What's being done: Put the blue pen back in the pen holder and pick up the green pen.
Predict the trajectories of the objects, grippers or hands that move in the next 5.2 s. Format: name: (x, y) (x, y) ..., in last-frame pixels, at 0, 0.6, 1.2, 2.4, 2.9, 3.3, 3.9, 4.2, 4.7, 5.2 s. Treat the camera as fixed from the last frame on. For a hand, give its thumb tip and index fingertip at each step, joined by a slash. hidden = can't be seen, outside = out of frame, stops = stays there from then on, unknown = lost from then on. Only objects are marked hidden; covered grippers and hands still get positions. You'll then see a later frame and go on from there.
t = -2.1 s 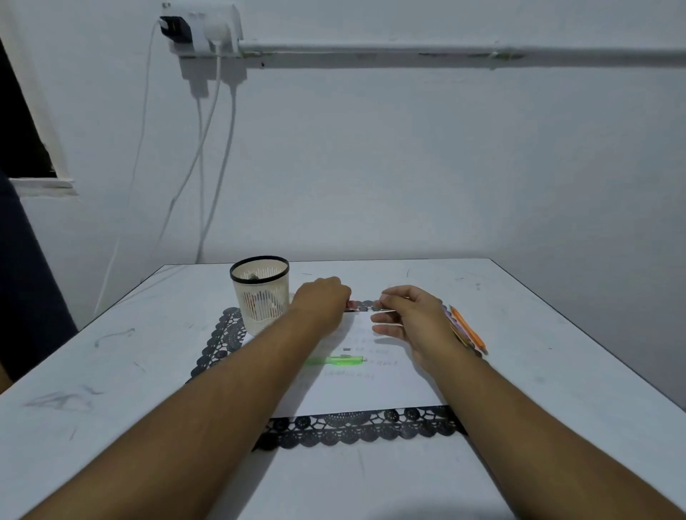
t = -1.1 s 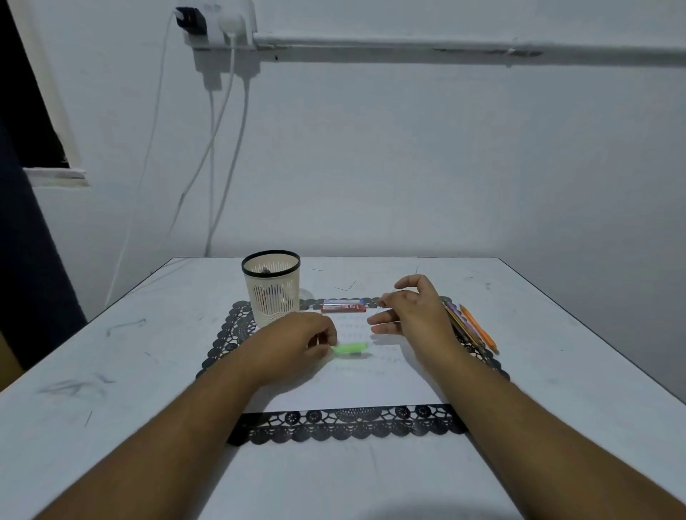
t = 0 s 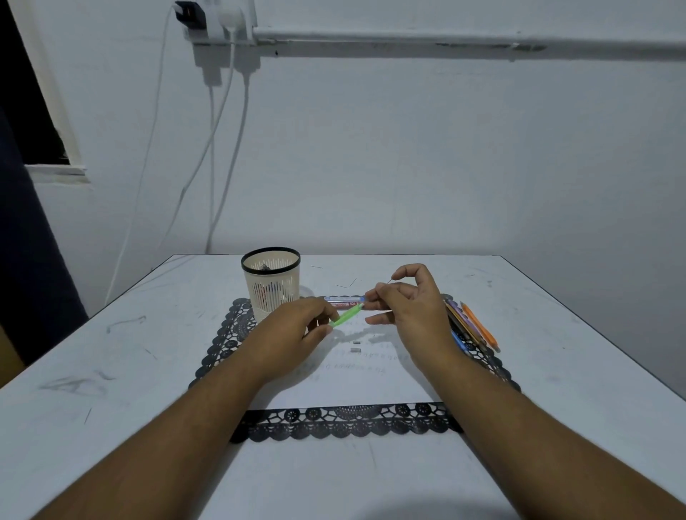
right hand: (380, 284)/(391, 278) (379, 283)/(391, 276) (375, 290)/(390, 281) (354, 346)/(359, 351) (373, 324)/(356, 335) (358, 336)/(357, 343) (370, 318)/(365, 314) (368, 315)/(361, 311) (359, 311)/(362, 311) (360, 305)/(360, 309)

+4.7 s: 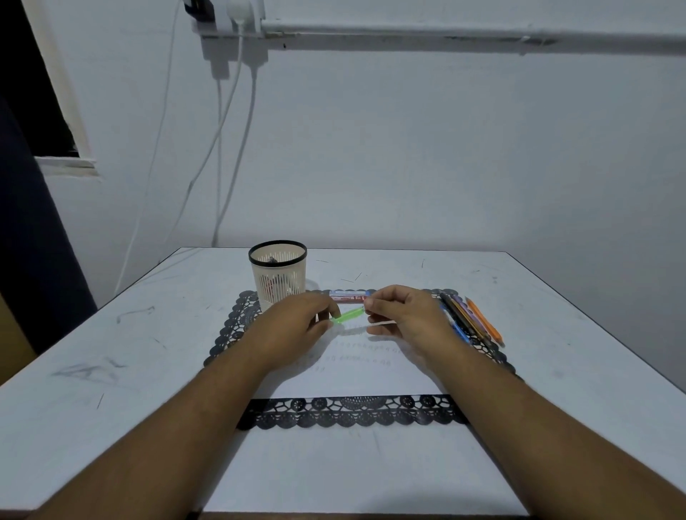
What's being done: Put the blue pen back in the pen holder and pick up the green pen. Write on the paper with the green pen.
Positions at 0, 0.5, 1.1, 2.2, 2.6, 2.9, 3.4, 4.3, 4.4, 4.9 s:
green pen: (338, 319) (340, 316) (339, 313) (338, 311) (339, 313) (345, 312) (372, 293) (384, 303) stops
small metal pen cap: hidden hidden (367, 297) (363, 298) (373, 286) (382, 275) (397, 257) hidden hidden hidden
left hand: (332, 318)/(337, 317) (332, 319)/(337, 317) (331, 315)/(337, 314) (330, 311)/(338, 308) (330, 312)/(336, 310) (333, 311)/(339, 306) (359, 328)/(351, 332) (351, 331)/(353, 334) stops
right hand: (365, 304)/(368, 304) (366, 298)/(366, 302) (372, 297)/(367, 298) (370, 298)/(363, 298) (366, 302)/(358, 302) (363, 299)/(355, 301) (388, 271)/(375, 271) (411, 265)/(406, 288) stops

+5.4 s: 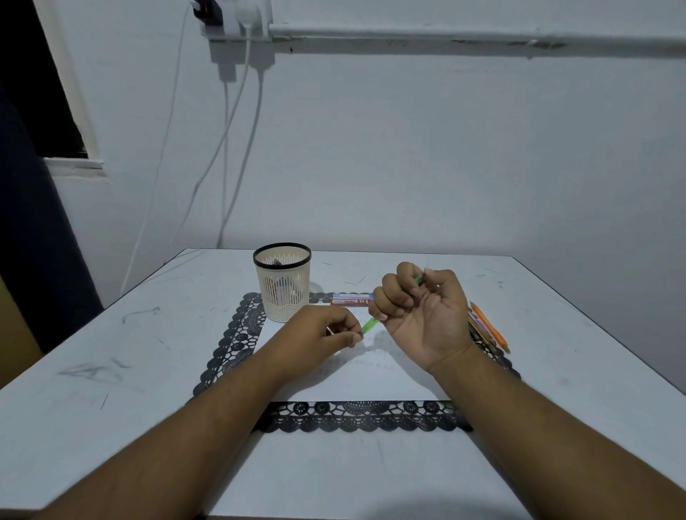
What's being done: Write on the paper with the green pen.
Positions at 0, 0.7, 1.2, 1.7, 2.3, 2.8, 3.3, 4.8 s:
green pen: (390, 307) (391, 308) (390, 308) (391, 308) (403, 301) (405, 300) (402, 298) (390, 282)
small metal pen cap: hidden hidden hidden hidden (440, 273) (440, 272) (438, 271) (426, 258)
left hand: (358, 337)/(360, 340) (359, 337)/(360, 342) (359, 338)/(360, 343) (359, 338)/(360, 343) (361, 332)/(365, 333) (360, 333)/(365, 334) (358, 326)/(359, 329) (348, 310)/(349, 318)
right hand: (416, 270)/(414, 294) (417, 271)/(415, 295) (415, 273)/(415, 297) (417, 269)/(414, 295) (436, 272)/(433, 290) (436, 271)/(433, 290) (437, 266)/(428, 288) (380, 283)/(368, 290)

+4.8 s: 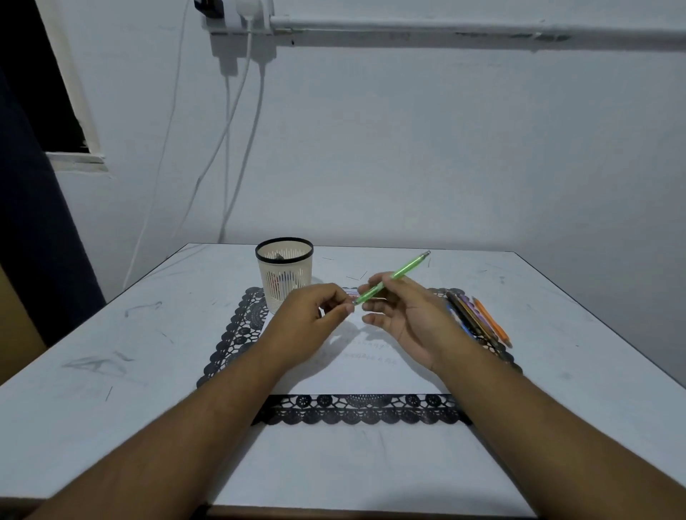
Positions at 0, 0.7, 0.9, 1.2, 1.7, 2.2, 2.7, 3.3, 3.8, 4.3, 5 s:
green pen: (392, 278) (404, 298) (386, 288) (369, 277) (386, 278) (379, 277) (399, 280) (376, 327) stops
small metal pen cap: (428, 253) (446, 287) (424, 272) hidden hidden hidden (436, 265) (406, 296) stops
left hand: (350, 305)/(350, 313) (324, 314)/(327, 316) (345, 311)/(342, 315) (337, 300)/(337, 308) (338, 302)/(347, 293) (336, 299)/(342, 292) (296, 315)/(297, 331) (303, 321)/(300, 339) stops
right hand: (382, 278)/(370, 285) (368, 314)/(366, 307) (346, 306)/(353, 294) (403, 241)/(385, 252) (419, 259)/(421, 264) (401, 249)/(391, 256) (408, 263)/(387, 277) (348, 357)/(349, 353) (346, 358)/(351, 355) (347, 359)/(355, 356) (350, 358)/(360, 355)

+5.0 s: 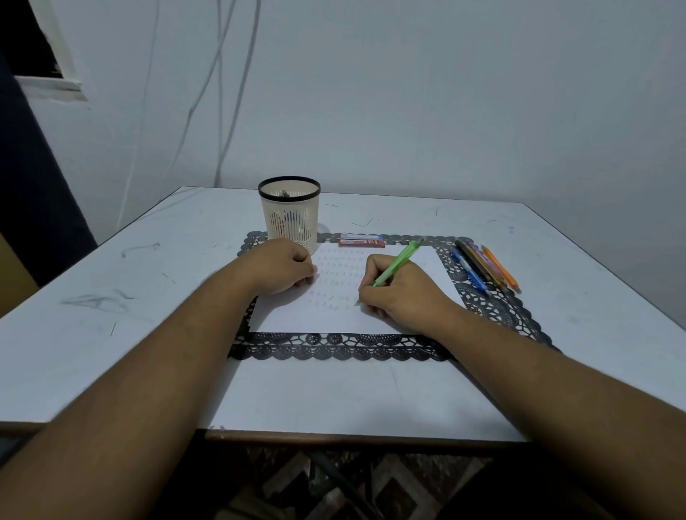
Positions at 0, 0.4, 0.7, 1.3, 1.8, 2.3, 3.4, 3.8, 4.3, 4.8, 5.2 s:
green pen: (390, 270) (392, 270) (398, 269) (398, 271) (396, 272) (401, 269) (408, 265) (406, 267) (418, 259) (407, 269) (406, 269)
small metal pen cap: (419, 240) (422, 240) (431, 236) (428, 238) (425, 239) (431, 234) (438, 232) (436, 232) (456, 226) (436, 230) (434, 231)
right hand: (361, 298)/(372, 295) (362, 298)/(374, 295) (366, 297)/(377, 296) (368, 299)/(382, 297) (367, 301)/(380, 298) (372, 297)/(384, 296) (376, 294)/(388, 291) (377, 294)/(388, 294) (385, 285)/(398, 280) (381, 293)/(394, 293) (380, 295)/(396, 292)

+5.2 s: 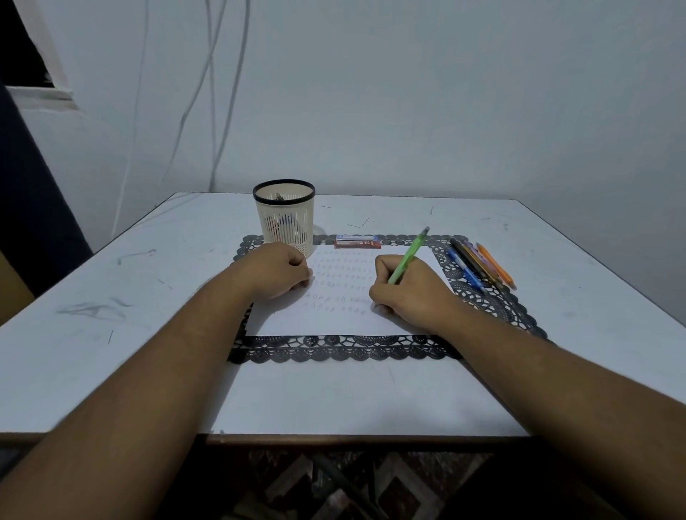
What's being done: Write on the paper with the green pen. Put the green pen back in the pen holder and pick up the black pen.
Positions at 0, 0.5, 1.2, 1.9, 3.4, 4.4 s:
green pen: (401, 268) (400, 269) (422, 231) (312, 152) hidden hidden
blue pen: (465, 271) (465, 271) (465, 271) (465, 271) (465, 271) (446, 257)
small metal pen cap: (427, 229) (424, 230) (467, 222) hidden hidden hidden
left hand: (307, 269)/(301, 287) (308, 268)/(302, 286) (275, 204)/(268, 186) (300, 239)/(256, 199) (344, 265)/(325, 285) (346, 271)/(328, 289)
right hand: (375, 295)/(391, 291) (374, 296)/(391, 292) (401, 235)/(389, 234) (319, 141)/(317, 124) (375, 268)/(396, 284) (442, 249)/(458, 264)

